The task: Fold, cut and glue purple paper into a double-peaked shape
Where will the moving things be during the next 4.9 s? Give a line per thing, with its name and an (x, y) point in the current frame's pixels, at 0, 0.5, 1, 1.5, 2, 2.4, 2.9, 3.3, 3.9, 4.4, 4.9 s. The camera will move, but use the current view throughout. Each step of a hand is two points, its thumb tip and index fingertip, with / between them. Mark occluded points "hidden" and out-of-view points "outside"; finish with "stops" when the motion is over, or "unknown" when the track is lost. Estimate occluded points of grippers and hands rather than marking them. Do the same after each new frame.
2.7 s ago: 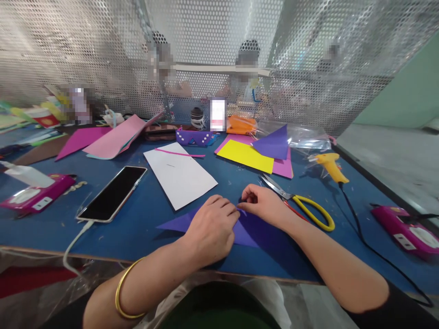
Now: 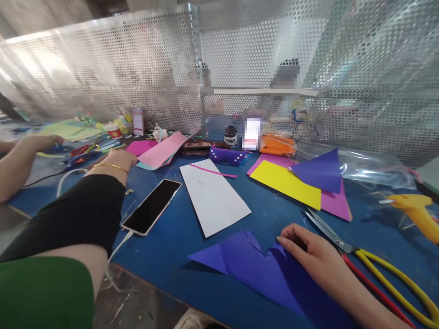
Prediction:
purple double-peaked folded paper: (264, 272) (264, 269) (260, 265) (259, 261) (269, 270) (273, 273) (272, 272) (271, 274) (273, 270) (267, 267) (267, 268)
magenta triangular paper: (141, 147) (161, 127) (196, 91) (279, 161) stops
right hand: (278, 236)/(284, 248) (278, 238)/(283, 250) (276, 235)/(281, 241) (276, 235)/(280, 241) (285, 233)/(287, 238) (281, 246)/(285, 243) (282, 249)/(285, 245) (283, 248)/(286, 246) (283, 242)/(287, 239) (359, 309)/(348, 304) outside

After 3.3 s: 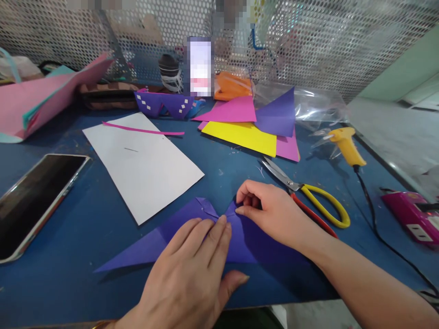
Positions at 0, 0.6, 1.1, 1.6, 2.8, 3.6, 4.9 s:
purple double-peaked folded paper: (226, 239) (227, 237) (221, 236) (220, 240) (219, 237) (217, 260) (220, 242)
left hand: (247, 267)/(232, 227) (247, 263)/(234, 227) (224, 316)/(216, 255) (218, 314)/(213, 259) (214, 315)/(216, 261) unknown
right hand: (239, 208)/(240, 207) (237, 204)/(241, 199) (302, 245)/(293, 243) (299, 278)/(289, 276) (280, 111)/(285, 106) (280, 209)/(265, 196) (246, 246)/(234, 215)

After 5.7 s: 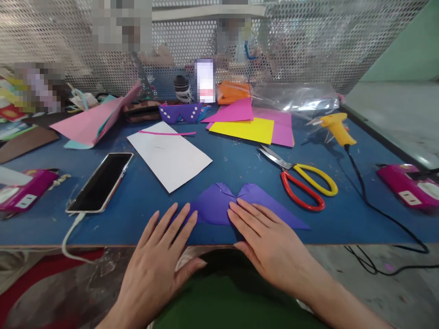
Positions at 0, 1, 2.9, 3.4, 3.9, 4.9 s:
left hand: (205, 259)/(199, 213) (198, 233)/(203, 216) unknown
right hand: (237, 236)/(226, 213) (249, 228)/(238, 219) (372, 199)/(365, 182) (305, 192)/(313, 191) (301, 199)/(302, 194) (252, 224)/(242, 220)

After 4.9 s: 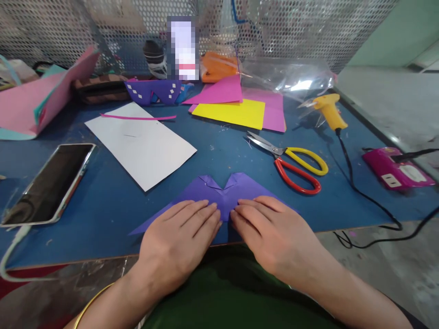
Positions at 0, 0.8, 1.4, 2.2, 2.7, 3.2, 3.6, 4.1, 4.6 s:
purple double-peaked folded paper: (224, 200) (222, 200) (221, 202) (221, 197) (219, 196) (220, 196) (219, 196) stops
left hand: (215, 222)/(220, 215) (217, 224)/(219, 215) (212, 222)/(220, 215) (232, 219)/(239, 213) (241, 216)/(246, 215) (249, 214)/(247, 216) (256, 214)/(254, 218) (256, 207)/(255, 215) (258, 205)/(250, 215)
right hand: (242, 222)/(232, 217) (234, 226)/(224, 215) (250, 219)/(240, 213) (265, 214)/(258, 214) (273, 216)/(271, 214) (284, 210)/(277, 215) (282, 210)/(278, 213) (279, 207)/(277, 213) (279, 207)/(278, 214)

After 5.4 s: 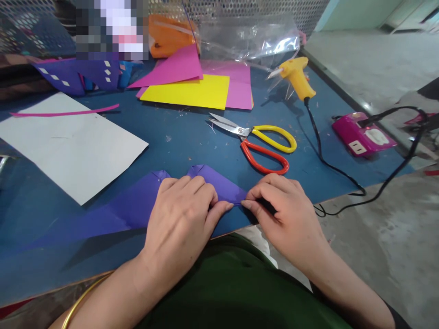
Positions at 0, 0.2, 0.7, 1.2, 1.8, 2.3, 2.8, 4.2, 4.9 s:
left hand: (226, 199)/(210, 213) (226, 200)/(210, 213) (225, 200)/(209, 212) (222, 198)/(207, 212) (212, 200)/(208, 213) (211, 200)/(209, 213) (196, 213)/(196, 220) (189, 209)/(187, 219) (176, 214)/(177, 221)
right hand: (246, 198)/(249, 205) (253, 196)/(254, 204) (255, 194)/(255, 197) (262, 222)/(248, 212) (234, 239)/(227, 211) (227, 242)/(220, 217) (222, 234)/(214, 214) (203, 247)/(202, 213) (198, 245)/(194, 216)

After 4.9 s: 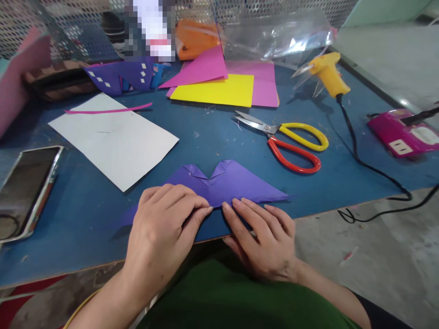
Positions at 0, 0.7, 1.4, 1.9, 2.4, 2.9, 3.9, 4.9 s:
left hand: (208, 203)/(208, 210) (205, 201)/(201, 213) (205, 203)/(204, 211) (194, 202)/(192, 211) (195, 202)/(191, 213) (188, 205)/(188, 214) (176, 205)/(174, 216) (162, 213)/(166, 216)
right hand: (228, 236)/(223, 207) (227, 232)/(224, 206) (209, 243)/(213, 207) (211, 243)/(211, 209) (211, 237)/(212, 207) (198, 241)/(200, 213) (192, 245)/(198, 213) (180, 247)/(188, 213)

